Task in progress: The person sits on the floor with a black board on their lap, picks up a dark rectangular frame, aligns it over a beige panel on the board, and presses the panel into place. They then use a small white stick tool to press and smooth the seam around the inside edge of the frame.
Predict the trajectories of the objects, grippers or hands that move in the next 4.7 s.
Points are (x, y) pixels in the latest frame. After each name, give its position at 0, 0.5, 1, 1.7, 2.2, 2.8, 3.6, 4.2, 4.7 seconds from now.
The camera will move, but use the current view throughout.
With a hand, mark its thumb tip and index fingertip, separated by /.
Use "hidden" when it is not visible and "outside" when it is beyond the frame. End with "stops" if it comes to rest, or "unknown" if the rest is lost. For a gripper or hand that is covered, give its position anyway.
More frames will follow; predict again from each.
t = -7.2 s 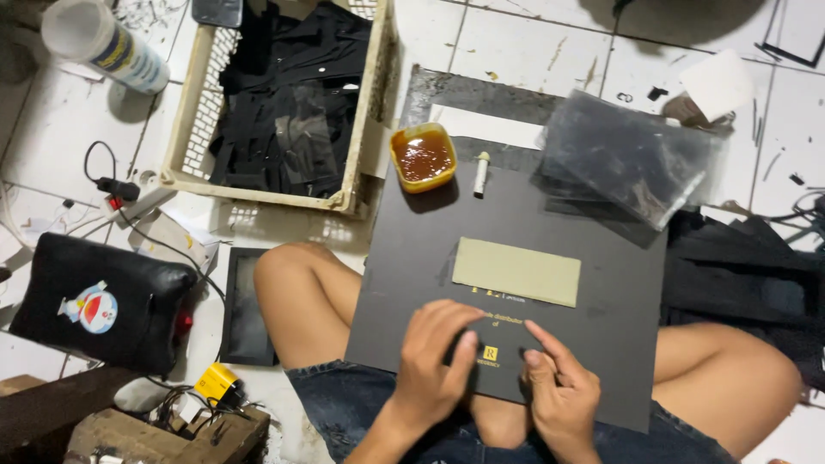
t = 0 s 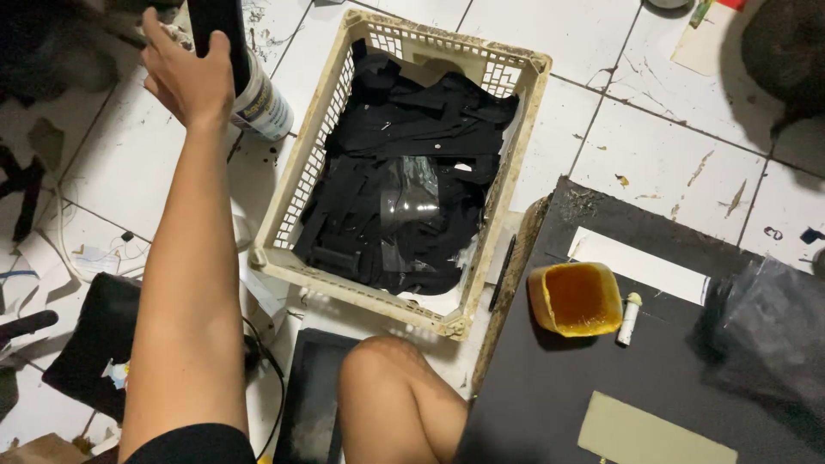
left hand: (213, 39)/(155, 11) (264, 151)/(299, 181) outside/(583, 463) outside/(644, 440) outside/(636, 425) (626, 462)/(634, 421) (612, 455)/(622, 438) (590, 445)/(601, 432) (594, 453)/(607, 437)

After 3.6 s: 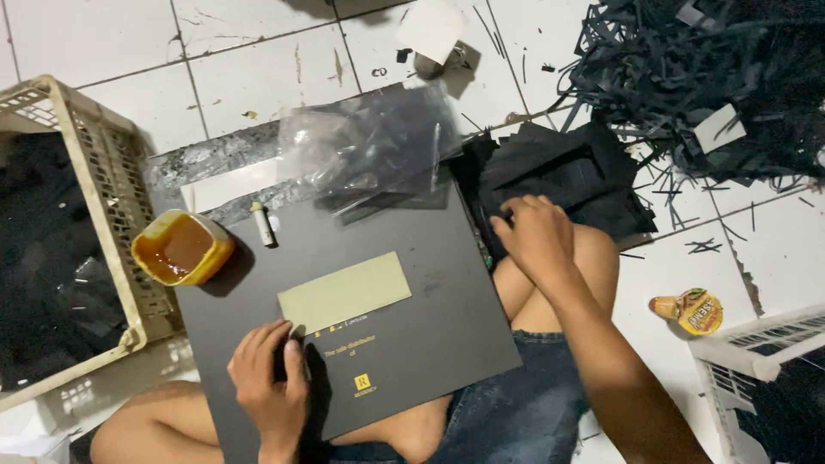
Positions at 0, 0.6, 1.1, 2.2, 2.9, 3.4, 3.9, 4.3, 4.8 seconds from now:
stack of dark rectangular frames: hidden hidden (547, 165) (437, 412) (381, 335) (373, 340) (375, 354) (380, 368) (378, 369)
left hand: (294, 346)/(289, 329) (293, 348)/(291, 333) (280, 356)/(274, 339) (357, 426)/(351, 333) (305, 389)/(278, 359) (309, 379)/(288, 373) (292, 374)/(290, 375) (287, 378)/(287, 390) (285, 373)/(285, 399)
right hand: (498, 221)/(510, 209) (487, 204)/(509, 197) (513, 187)/(527, 185) (499, 459)/outside (444, 353)/(445, 332) (410, 336)/(415, 318) (413, 327)/(412, 322) (420, 320)/(433, 336) (417, 316)/(434, 342)

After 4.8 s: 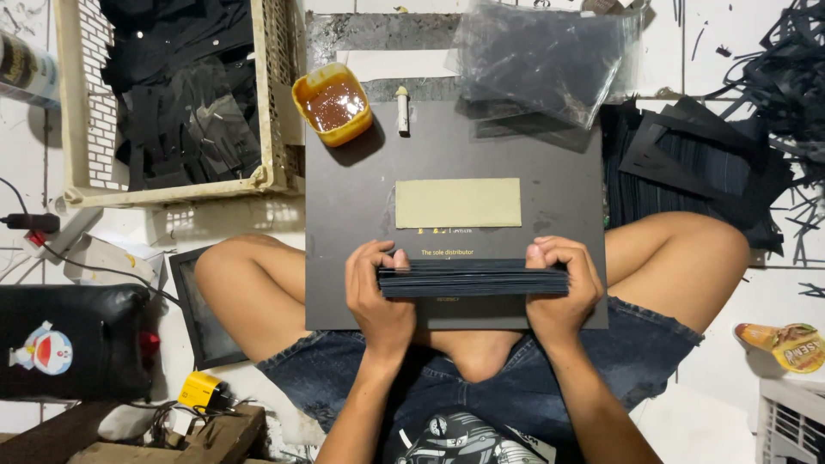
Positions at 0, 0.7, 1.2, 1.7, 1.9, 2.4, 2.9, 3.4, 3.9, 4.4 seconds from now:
stack of dark rectangular frames: (472, 280) (506, 308) (618, 257) (685, 170) (681, 172) stops
single dark rectangular frame: hidden hidden hidden hidden hidden (696, 166) (732, 261) (455, 269) stops
left hand: (400, 247)/(394, 269) (448, 297)/(448, 295) (543, 247)/(539, 252) (665, 157)/(638, 120) (582, 198)/(584, 175) (502, 259)/(511, 249) (464, 264)/(470, 248) (351, 288)/(352, 272) (380, 288)/(379, 258) (384, 281)/(387, 251)
right hand: (534, 239)/(544, 269) (571, 292)/(561, 291) (698, 253)/(686, 241) (760, 173)/(786, 163) (759, 171)/(773, 168) (778, 175)/(786, 175) (779, 288)/(805, 268) (520, 274)/(529, 252) (517, 279)/(514, 263) (524, 275)/(518, 256)

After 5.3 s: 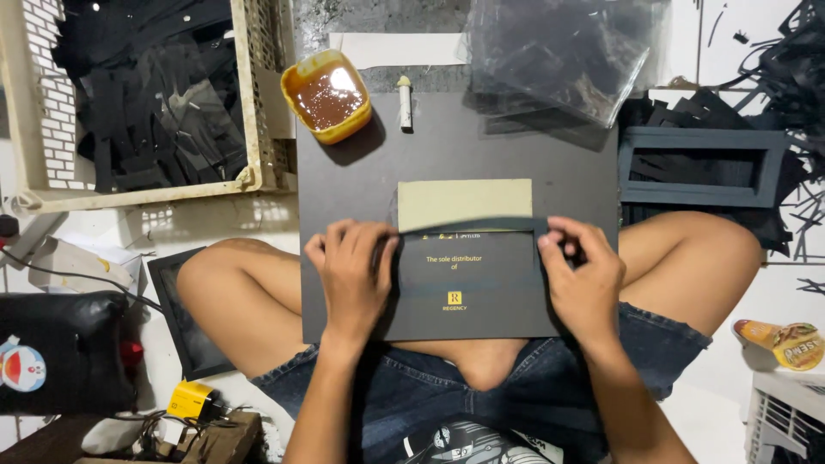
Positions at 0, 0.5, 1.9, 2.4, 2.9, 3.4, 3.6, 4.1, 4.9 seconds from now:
single dark rectangular frame: (467, 253) (466, 205) stops
left hand: (400, 235)/(398, 229) (396, 177)/(395, 174) (395, 226)/(400, 190) (395, 226)/(398, 190) (392, 226)/(397, 188) (389, 229)/(393, 190) (386, 228)/(391, 189) (393, 224)/(394, 187) (387, 213)/(395, 176)
right hand: (544, 241)/(549, 221) (539, 187)/(535, 178) (540, 229)/(536, 204) (538, 224)/(549, 206) (533, 233)/(548, 199) (429, 275)/(457, 221) (385, 285)/(396, 231) (427, 258)/(424, 228) (507, 240)/(508, 218)

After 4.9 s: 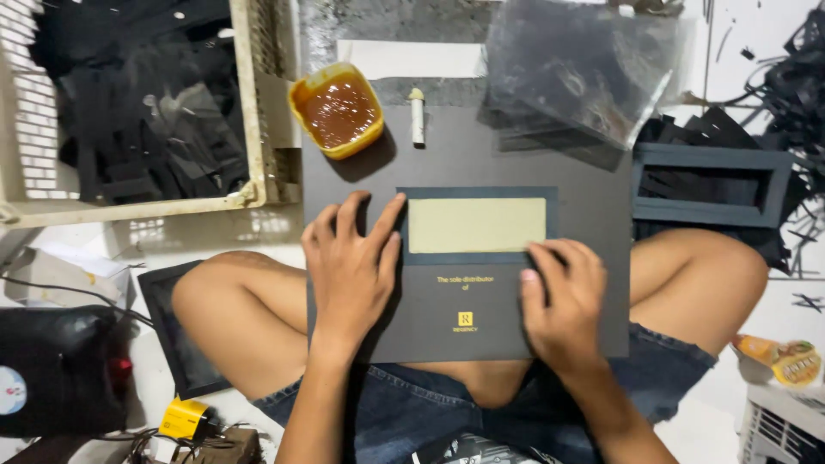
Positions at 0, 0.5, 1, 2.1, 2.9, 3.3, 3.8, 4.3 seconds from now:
small white stick tool: (418, 117) (418, 117) (418, 117) (418, 117) (418, 117) (418, 117) (418, 117) (387, 91)
left hand: (397, 236)/(407, 199) (394, 221)/(404, 195) (397, 222)/(405, 197) (386, 225)/(390, 192) (381, 222)/(387, 195) (390, 228)/(391, 196) (385, 220)/(382, 189) (369, 212)/(367, 190)
right hand: (521, 268)/(522, 244) (475, 217)/(464, 201) (554, 220)/(545, 203) (529, 297)/(524, 278) (402, 297)/(397, 263) (501, 306)/(514, 264) (429, 170)/(450, 150) (398, 106)/(396, 89)

